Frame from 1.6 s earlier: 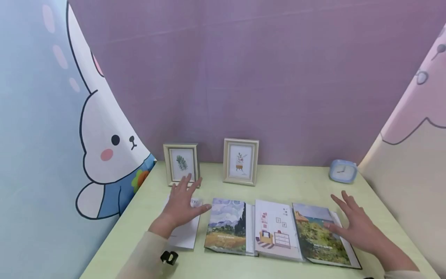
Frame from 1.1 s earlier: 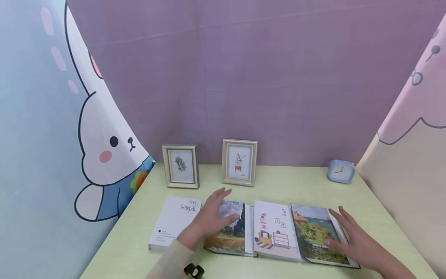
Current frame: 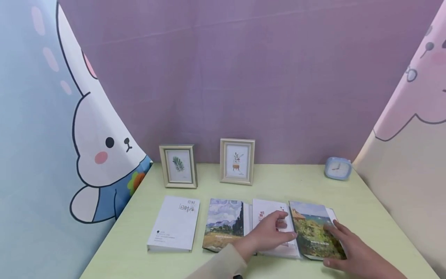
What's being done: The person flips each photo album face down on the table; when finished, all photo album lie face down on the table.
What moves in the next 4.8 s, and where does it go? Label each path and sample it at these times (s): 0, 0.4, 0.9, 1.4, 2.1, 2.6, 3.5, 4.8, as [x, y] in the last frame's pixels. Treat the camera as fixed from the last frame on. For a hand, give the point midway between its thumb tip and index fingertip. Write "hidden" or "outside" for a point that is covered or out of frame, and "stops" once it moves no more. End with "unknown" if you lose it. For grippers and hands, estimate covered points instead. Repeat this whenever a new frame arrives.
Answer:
green coastal painting photo album: [317, 231] [316, 231] [317, 229] [318, 225] [319, 221] [321, 218] [328, 220] [332, 230]
left hand: [290, 223] [300, 230] [301, 231] [303, 227] [313, 227] [316, 228] [322, 241] [326, 254]
right hand: [322, 245] [322, 245] [322, 243] [320, 235] [323, 225] [327, 222] [344, 219] [351, 231]

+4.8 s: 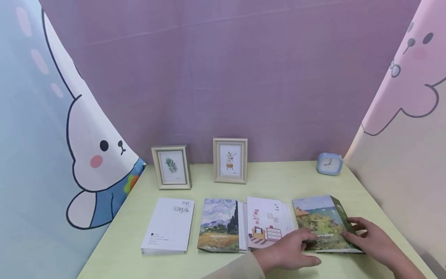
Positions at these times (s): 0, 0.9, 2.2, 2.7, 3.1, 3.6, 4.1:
left hand: [319, 248] [320, 249] [281, 220] [258, 213] [251, 216] [248, 220] [250, 224]
right hand: [343, 225] [342, 229] [314, 217] [297, 217] [285, 217] [277, 230] [276, 235]

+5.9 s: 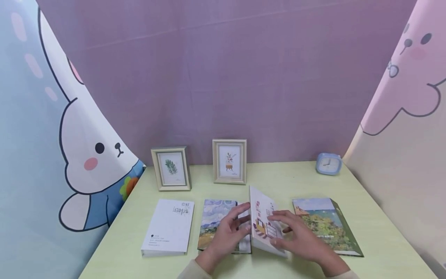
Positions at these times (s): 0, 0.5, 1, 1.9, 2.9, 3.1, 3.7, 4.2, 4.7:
pink and white room illustration photo album: [267, 220] [264, 219] [266, 219] [272, 218] [276, 220] [277, 220] [278, 221] stops
left hand: [249, 216] [251, 217] [258, 222] [263, 226] [267, 231] [266, 231] [268, 235] [267, 236] [268, 240]
right hand: [268, 229] [266, 227] [270, 221] [279, 214] [286, 210] [286, 210] [289, 213] [290, 216] [291, 218]

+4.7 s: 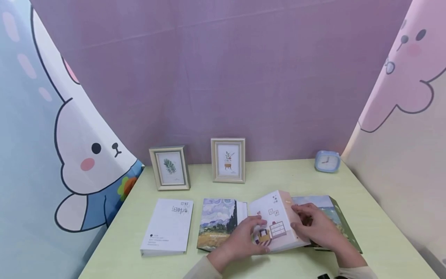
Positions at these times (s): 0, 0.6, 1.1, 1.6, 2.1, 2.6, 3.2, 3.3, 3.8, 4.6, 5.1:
left hand: [268, 238] [265, 239] [261, 238] [262, 239] [255, 228] [232, 217] [210, 213] [208, 212] [205, 213] [204, 216] [204, 217]
right hand: [291, 216] [289, 220] [285, 225] [285, 225] [282, 218] [265, 215] [248, 218] [246, 219] [234, 226] [229, 233] [230, 233]

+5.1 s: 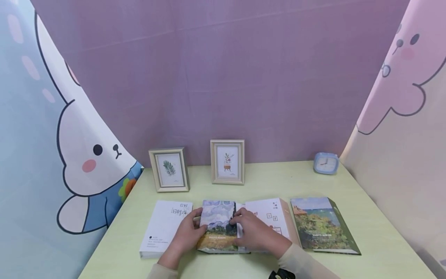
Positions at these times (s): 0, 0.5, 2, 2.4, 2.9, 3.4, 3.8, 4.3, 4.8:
wheat field painting photo album: [219, 226] [219, 226] [220, 220] [221, 219] [222, 219] [221, 219] [224, 219] [230, 219] [231, 220]
left hand: [203, 218] [203, 217] [203, 205] [204, 205] [207, 208] [211, 211] [216, 216] [221, 221] [221, 224]
right hand: [229, 234] [229, 235] [225, 226] [223, 225] [221, 219] [221, 215] [225, 209] [233, 209] [238, 211]

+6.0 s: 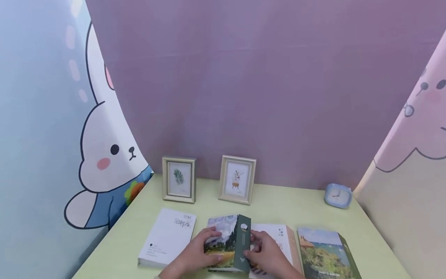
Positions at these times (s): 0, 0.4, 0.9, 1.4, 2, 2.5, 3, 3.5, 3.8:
wheat field painting photo album: [229, 243] [226, 246] [223, 246] [224, 245] [222, 246] stops
left hand: [221, 245] [219, 246] [217, 246] [218, 247] [213, 240] [184, 221] [158, 218] [154, 220] [154, 221]
right hand: [245, 242] [243, 247] [237, 250] [235, 253] [234, 249] [221, 241] [203, 236] [190, 241] [187, 243]

